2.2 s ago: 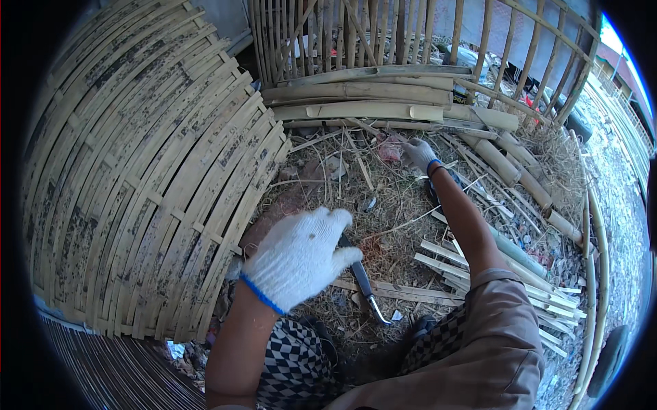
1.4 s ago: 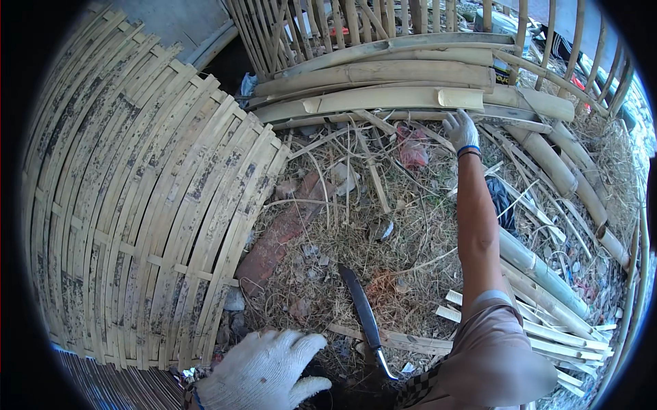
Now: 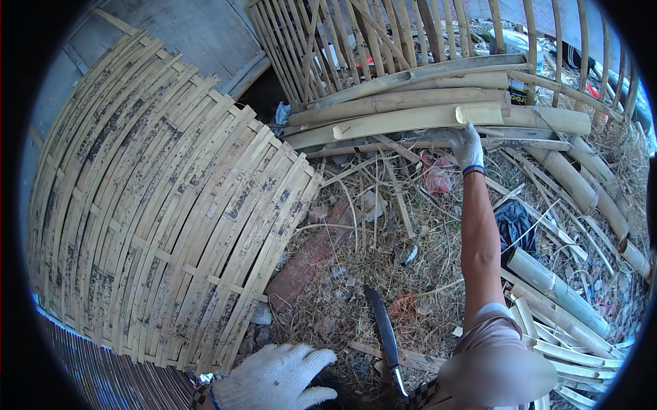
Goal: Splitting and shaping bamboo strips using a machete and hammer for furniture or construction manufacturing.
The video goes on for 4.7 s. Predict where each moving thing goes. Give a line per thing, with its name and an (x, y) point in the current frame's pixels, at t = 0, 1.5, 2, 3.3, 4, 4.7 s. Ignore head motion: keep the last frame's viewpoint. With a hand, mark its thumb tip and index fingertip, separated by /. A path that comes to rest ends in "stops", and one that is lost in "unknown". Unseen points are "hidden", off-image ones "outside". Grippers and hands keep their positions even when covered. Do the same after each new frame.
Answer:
split bamboo half: (395, 121) (376, 134) (443, 111) (125, 399) (211, 280) (208, 275)
left hand: (331, 392)/(327, 357) (346, 396)/(334, 361) (334, 384)/(322, 351) (96, 277)/(106, 252) (116, 287)/(123, 264) (118, 288)/(124, 266)
right hand: (448, 132)/(448, 123) (441, 131)/(448, 124) (560, 89)/(566, 84) (543, 208)/(548, 188) (384, 365)/(392, 339) (384, 365)/(389, 341)

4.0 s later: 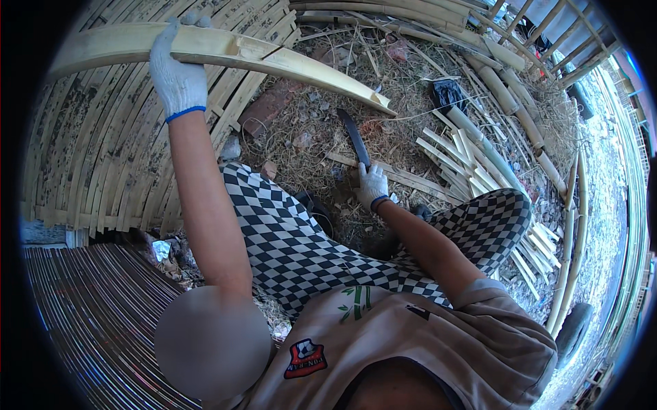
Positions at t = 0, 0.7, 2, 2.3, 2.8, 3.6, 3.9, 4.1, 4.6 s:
split bamboo half: (251, 53) (241, 59) (456, 80) (455, 135) (480, 154) (395, 61) (280, 77) (279, 85) (271, 105)
wooden-handled hammer: hidden hidden (479, 235) (479, 235) (453, 237) (515, 175) (435, 81) (376, 95) (342, 116)
rusty nail: hidden hidden (371, 43) (419, 115) (447, 150) (397, 69) (321, 79) (320, 85) (306, 98)
left hand: (173, 27)/(175, 22) (168, 34)/(167, 31) (265, 23)/(303, 12) (425, 77)/(417, 64) (467, 125)/(449, 87) (298, 21)/(312, 16) (225, 62)/(232, 59) (236, 74)/(237, 73) (250, 89)/(247, 91)
right hand: (355, 190)/(363, 162) (356, 188)/(361, 163) (496, 109)/(513, 115) (485, 170)/(496, 178) (442, 231)/(445, 225) (505, 169)/(500, 176) (406, 77)/(397, 78) (358, 103)/(355, 97) (338, 125)/(340, 107)

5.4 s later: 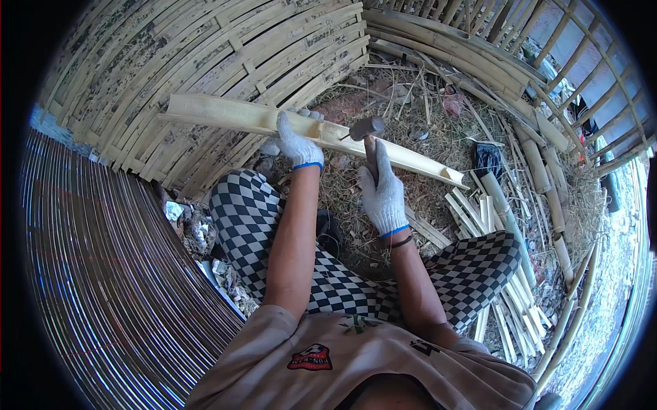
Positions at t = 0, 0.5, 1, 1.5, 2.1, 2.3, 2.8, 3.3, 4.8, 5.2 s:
split bamboo half: (320, 133) (316, 137) (314, 132) (312, 134) (319, 133) (316, 131) (289, 93) (316, 87) (342, 94) (343, 94)
wooden-handled hammer: (372, 156) (369, 157) (378, 142) (376, 144) (362, 160) (371, 151) (391, 132) (369, 160) (371, 153) (372, 152)
rusty nail: (344, 136) (341, 137) (340, 138) (336, 138) (340, 138) (337, 136) (317, 110) (338, 110) hidden hidden
left hand: (275, 115)/(290, 112) (273, 116)/(288, 112) (271, 116)/(286, 113) (271, 116)/(287, 114) (271, 114)/(289, 108) (271, 112)/(289, 105) (238, 68)/(266, 63) (276, 39)/(315, 43) (314, 58)/(351, 58) (319, 60)/(352, 60)
right hand: (366, 170)/(384, 141) (364, 167)/(379, 135) (369, 163)/(388, 134) (368, 164)/(387, 133) (356, 170)/(372, 140) (358, 169)/(378, 141) (386, 148)/(399, 121) (368, 169)/(381, 157) (374, 164)/(384, 161) (375, 160)/(387, 159)

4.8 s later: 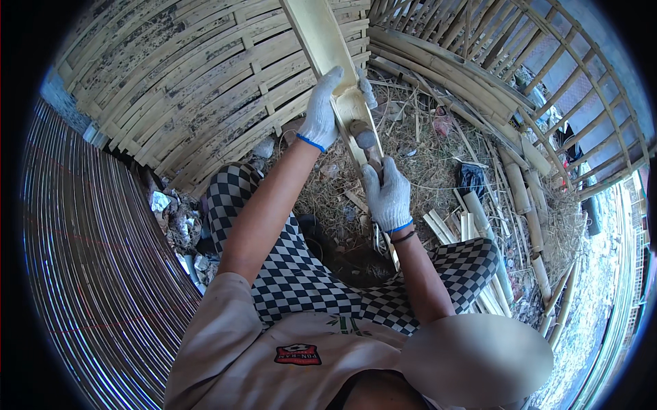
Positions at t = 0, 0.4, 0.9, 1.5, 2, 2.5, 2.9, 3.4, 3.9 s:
split bamboo half: (349, 102) (349, 102) (350, 104) (339, 97) (326, 105) (322, 103) (328, 100) (327, 98) (322, 94)
wooden-handled hammer: (374, 157) (375, 156) (395, 162) (435, 159) (423, 178) (425, 169) stops
rusty nail: hidden hidden hidden hidden hidden (398, 118) (400, 123) (394, 123) (463, 140)
left hand: (328, 65)/(361, 71) (333, 67)/(361, 72) (340, 67)/(362, 73) (313, 50)/(356, 60) (278, 52)/(336, 78) (285, 54)/(325, 87) (285, 49)/(337, 90) (291, 50)/(342, 91) (291, 59)/(324, 93)
right hand: (369, 171)/(379, 170) (371, 167)/(382, 168) (379, 170)/(389, 166) (419, 161)/(417, 163) (422, 164)/(415, 164) (421, 127)/(405, 125) (421, 120)/(410, 138) (424, 112)/(416, 132) (473, 142)/(465, 152)

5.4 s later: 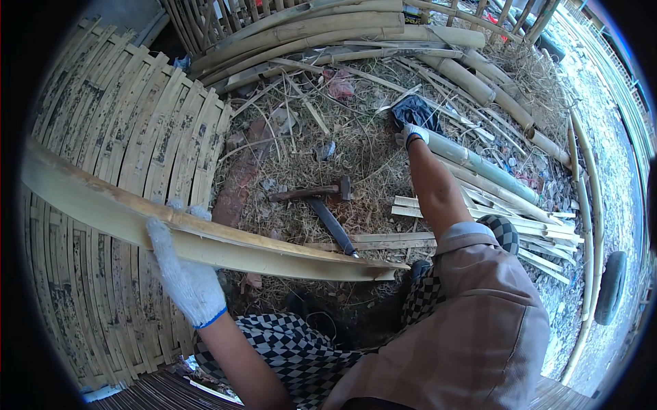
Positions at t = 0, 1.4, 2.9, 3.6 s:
split bamboo half: (200, 241) (224, 225) (229, 216) (228, 229)
black plastic bag: (414, 113) (414, 113) (467, 110) (455, 115)
left hand: (152, 225)/(159, 210) (155, 203)/(169, 186) (154, 188)/(167, 174) (149, 199)/(164, 179)
right hand: (405, 125)/(399, 126) (452, 127)/(461, 125) (444, 113)/(445, 111) (436, 99)/(437, 103)

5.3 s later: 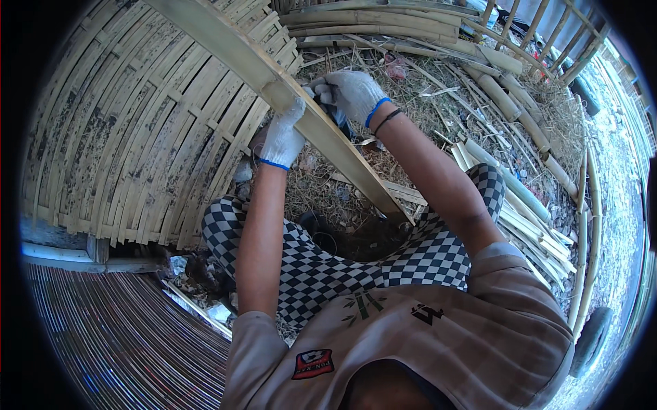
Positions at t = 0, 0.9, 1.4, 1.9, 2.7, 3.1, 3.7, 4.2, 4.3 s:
split bamboo half: (285, 97) (282, 106) (279, 105) (281, 124) (284, 143) (292, 138) (291, 137) (279, 137) (276, 126)
black plastic bag: (337, 115) (345, 140) (335, 129) (354, 127) (355, 128) (355, 125) (355, 134) (350, 140) (349, 139)
rusty nail: hidden (362, 113) (357, 134) (388, 106) (412, 122) (415, 130) (388, 164) hidden hidden
rusty nail: hidden (357, 114) (353, 136) (384, 109) (409, 132) (411, 138) (398, 166) hidden hidden
left hand: (305, 100)/(319, 86) (290, 108)/(300, 95) (287, 114)/(296, 96) (274, 123)/(292, 102) (283, 148)/(296, 136) (281, 141)/(296, 137) (290, 126)/(314, 135) (276, 119)/(299, 129) (271, 117)/(297, 125)
right hand: (331, 79)/(324, 81) (361, 129)/(359, 134) (357, 148)/(354, 153) (391, 124)/(387, 130) (412, 143)/(408, 137) (414, 149)/(410, 139) (413, 163)/(406, 161) (382, 168)/(386, 166) (378, 165)/(383, 162)

